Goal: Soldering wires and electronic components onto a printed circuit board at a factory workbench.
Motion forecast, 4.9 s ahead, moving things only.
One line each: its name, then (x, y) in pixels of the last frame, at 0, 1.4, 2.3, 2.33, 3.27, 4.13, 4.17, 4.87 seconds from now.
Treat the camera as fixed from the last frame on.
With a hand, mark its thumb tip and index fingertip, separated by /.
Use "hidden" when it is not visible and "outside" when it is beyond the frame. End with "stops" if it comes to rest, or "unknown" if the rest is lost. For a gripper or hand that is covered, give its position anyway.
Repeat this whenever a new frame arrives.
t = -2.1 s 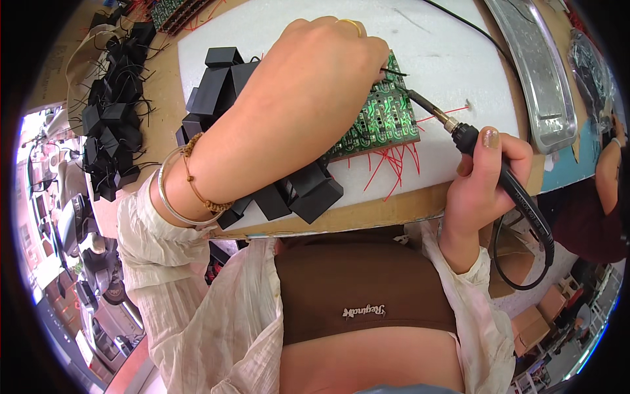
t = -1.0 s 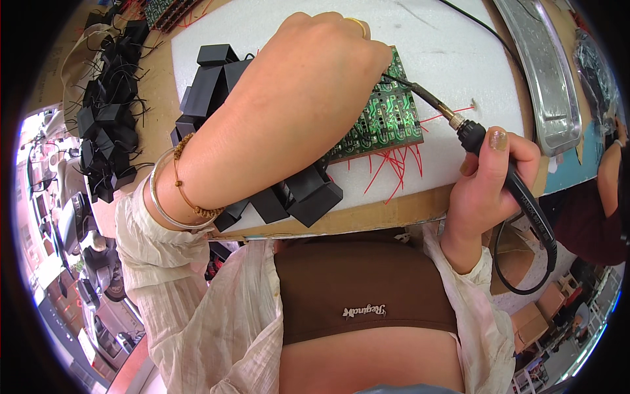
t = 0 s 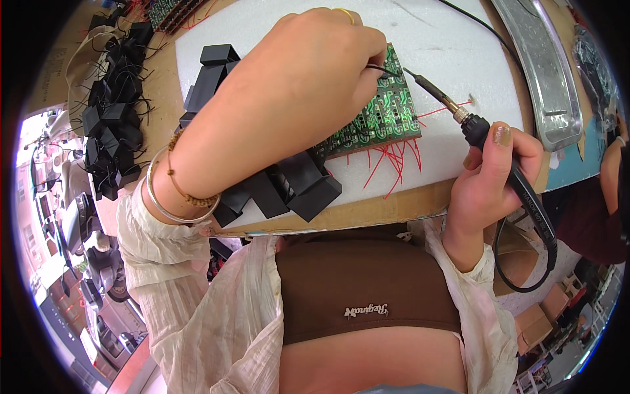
black box capacitor with wires: hidden (288, 94) (291, 82) (291, 82) (291, 72) stops
black box capacitor with wires: hidden hidden hidden hidden (254, 7) outside outside (226, 8)
left hand: (375, 70)/(369, 60) (343, 72)/(337, 63) (350, 22)/(339, 16) (354, 21)/(342, 17) outside outside outside outside

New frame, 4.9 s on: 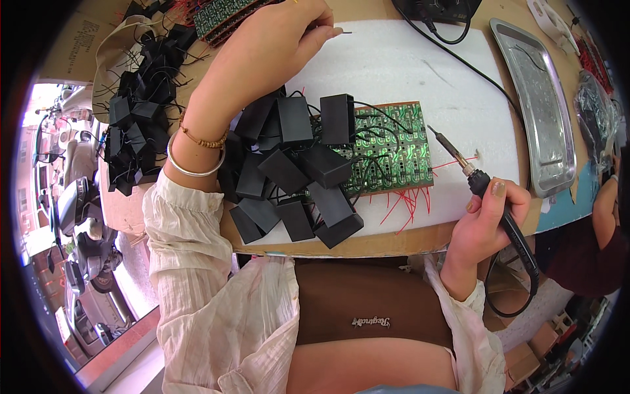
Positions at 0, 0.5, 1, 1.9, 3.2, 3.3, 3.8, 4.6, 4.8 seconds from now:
black soldering iron: (482, 186) (482, 185) (482, 187) (487, 183) (468, 163) stops
black box capacitor with wires: (293, 44) (280, 68) stops
left hand: (326, 34)/(321, 28) (382, 135)/(404, 120) (419, 61)/(414, 53) (395, 97)/(385, 89) (392, 97)/(382, 89) (392, 98)/(382, 88) (392, 97)/(381, 87) (392, 102)/(380, 92) (393, 101)/(384, 92)
right hand: (496, 181)/(496, 186) (494, 179)/(497, 185) (495, 183)/(497, 185) (496, 182)/(501, 185) (470, 157)/(482, 164) (470, 157)/(482, 164) (475, 157)/(485, 166) (476, 157)/(485, 165) unknown

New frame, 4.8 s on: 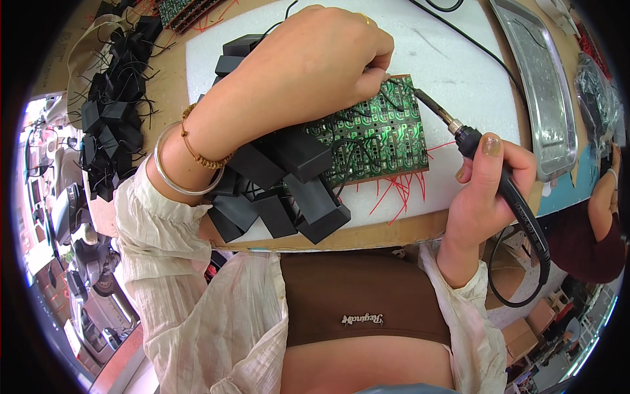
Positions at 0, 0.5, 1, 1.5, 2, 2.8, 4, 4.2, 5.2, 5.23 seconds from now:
black soldering iron: (473, 146) (478, 148) (505, 148) (511, 145) (508, 145) (478, 141) (474, 143) (474, 143) (484, 148) (484, 148)
left hand: (380, 74)/(368, 64) (378, 74)/(364, 63) (380, 70)/(366, 59) (377, 76)/(378, 61) (391, 64)/(376, 56) (376, 69)/(363, 61) stops

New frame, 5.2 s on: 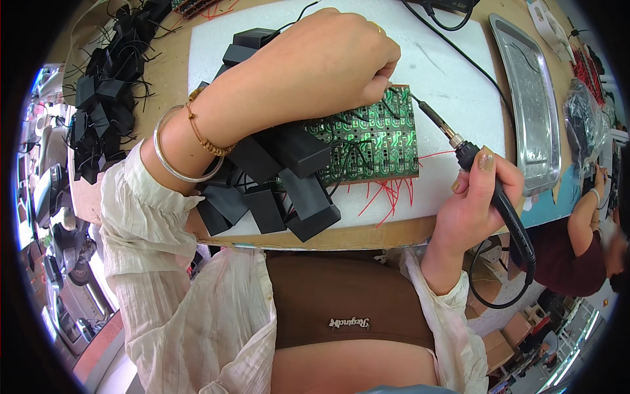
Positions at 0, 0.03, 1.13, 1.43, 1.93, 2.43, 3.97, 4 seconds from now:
black soldering iron: (472, 160) (472, 160) (477, 159) (478, 160) (479, 162) (486, 168) (477, 163) (477, 163)
black box capacitor with wires: hidden hidden hidden (340, 63) (386, 48) (418, 46) stops
left hand: (375, 76)/(363, 68) (375, 76)/(363, 68) (395, 65)/(375, 47) (336, 75)/(358, 34) (400, 35)/(422, 5) unknown
right hand: (481, 153)/(483, 157) (481, 154)/(483, 157) (487, 154)/(493, 152) (489, 155)/(493, 151) (492, 158)/(493, 155) (501, 168)/(500, 162) (486, 163)/(492, 158) (484, 163)/(492, 158)

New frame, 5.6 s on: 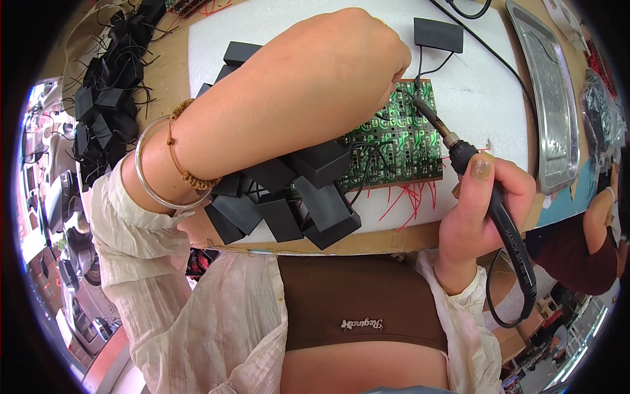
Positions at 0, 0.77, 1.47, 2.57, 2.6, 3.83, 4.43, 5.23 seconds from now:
black soldering iron: (468, 162) (475, 167) (478, 167) (486, 174) (486, 174) (468, 193) (470, 192) (476, 194)
left hand: (389, 84)/(375, 76) (389, 82)/(376, 77) (386, 81)/(373, 76) (355, 100)/(354, 90) (358, 100)/(353, 91) (371, 111)/(367, 105) stops
right hand: (462, 166)/(484, 163) (480, 170)/(494, 170) (486, 174)/(491, 173) (483, 180)/(506, 177) (483, 180)/(506, 178) (468, 198)/(484, 196) (473, 194)/(483, 197) (480, 201)/(494, 197)

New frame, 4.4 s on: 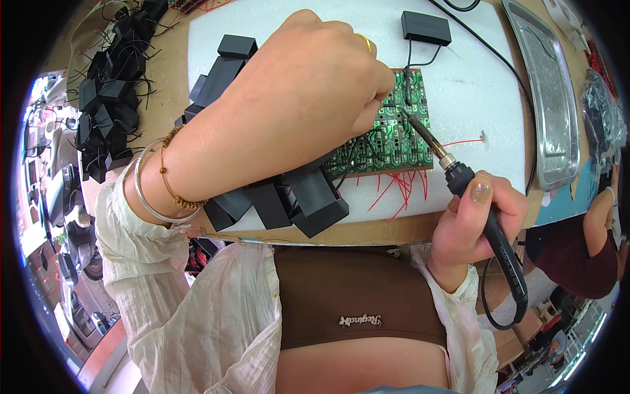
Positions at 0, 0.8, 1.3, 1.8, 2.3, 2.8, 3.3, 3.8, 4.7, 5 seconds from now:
black soldering iron: (463, 182) (469, 184) (479, 187) (498, 179) (499, 170) (495, 167) (497, 168) (488, 178) (487, 184) (488, 185)
black box capacitor with wires: hidden hidden hidden hidden hidden (93, 139) (152, 188) (140, 184) (147, 189) (152, 190)
left hand: (359, 99)/(358, 93) (360, 100)/(356, 92) (361, 98)/(353, 90) (85, 56)/(89, 47) (120, 129)/(114, 116) (61, 125)/(73, 112) (145, 167)/(145, 145) (160, 189)/(153, 180) (165, 190)/(164, 166) (168, 190)/(165, 174)
right hand: (465, 183)/(477, 188) (473, 190)/(489, 187) (488, 194)/(500, 188) (512, 191)/(510, 189) (515, 180)/(511, 175) (513, 175)/(508, 170) (516, 176)/(511, 174) (503, 185)/(506, 179) (500, 192)/(507, 184) (502, 193)/(508, 185)

